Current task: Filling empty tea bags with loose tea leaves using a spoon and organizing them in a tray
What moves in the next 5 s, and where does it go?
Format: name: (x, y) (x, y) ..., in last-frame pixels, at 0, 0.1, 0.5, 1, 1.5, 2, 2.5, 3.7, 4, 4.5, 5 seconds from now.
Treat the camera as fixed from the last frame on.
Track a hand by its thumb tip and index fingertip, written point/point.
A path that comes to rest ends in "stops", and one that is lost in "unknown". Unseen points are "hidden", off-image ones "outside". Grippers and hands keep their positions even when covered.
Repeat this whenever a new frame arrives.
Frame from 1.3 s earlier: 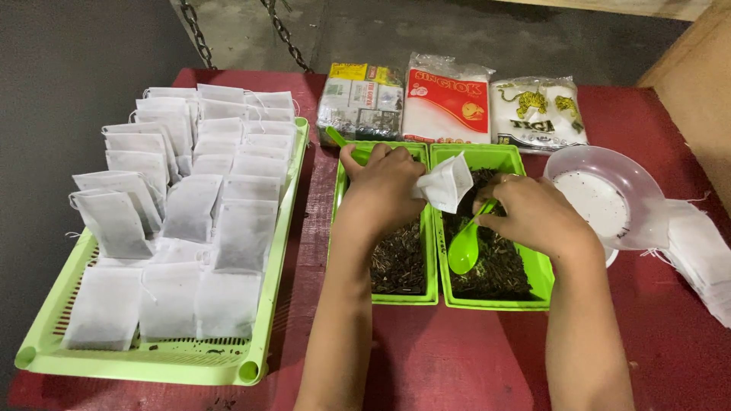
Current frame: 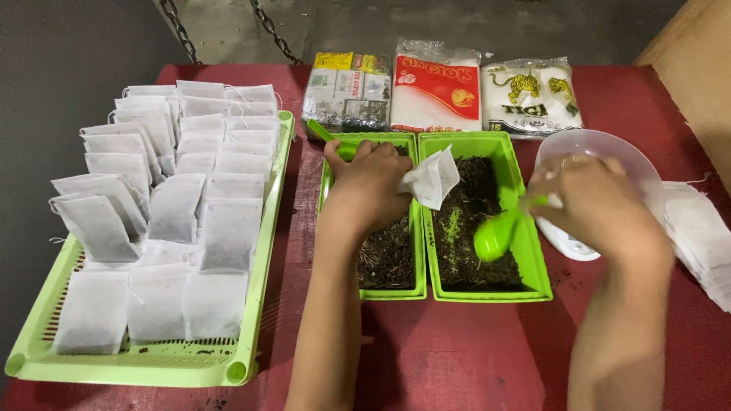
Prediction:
green plastic spoon: (509, 224) (509, 187) (508, 246) (513, 211) (509, 219) (500, 211) (510, 239) (512, 223) (499, 181) (514, 238) (507, 244)
right hand: (530, 213)/(526, 205) (531, 188)/(523, 174) (532, 228)/(521, 230) (533, 198)/(532, 187) (528, 205)/(525, 195) (520, 203)/(516, 190) (527, 219)/(525, 211) (525, 212)/(522, 207) (514, 179)/(515, 169) (527, 231)/(525, 216) (523, 228)/(517, 220)

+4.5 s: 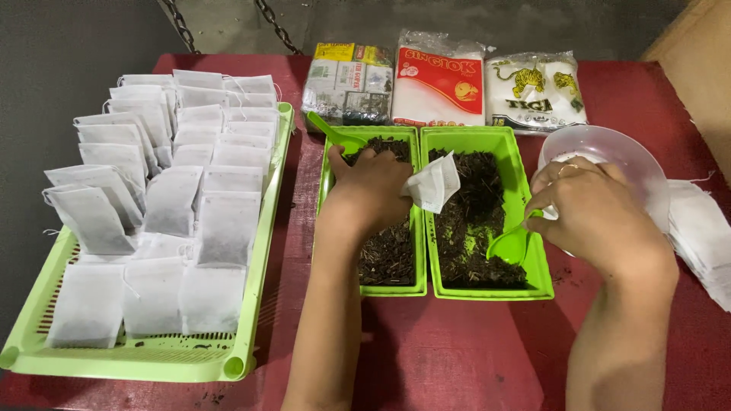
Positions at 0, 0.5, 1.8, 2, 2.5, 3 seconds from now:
green plastic spoon: (517, 236) (510, 241) (479, 229) (491, 214) (545, 174) (530, 165)
open white tea bag: (433, 183) (433, 183) (434, 183) (434, 185) (429, 190) (445, 196)
left hand: (396, 196)/(401, 198) (396, 196)/(401, 197) (400, 195)/(404, 195) (394, 195)/(400, 199) (385, 199)/(395, 201) (433, 223)/(423, 197)
right hand: (531, 229)/(529, 214) (526, 226)/(520, 217) (486, 211)/(494, 214) (510, 189)/(502, 194) (594, 151)/(584, 157) (570, 149)/(562, 153)

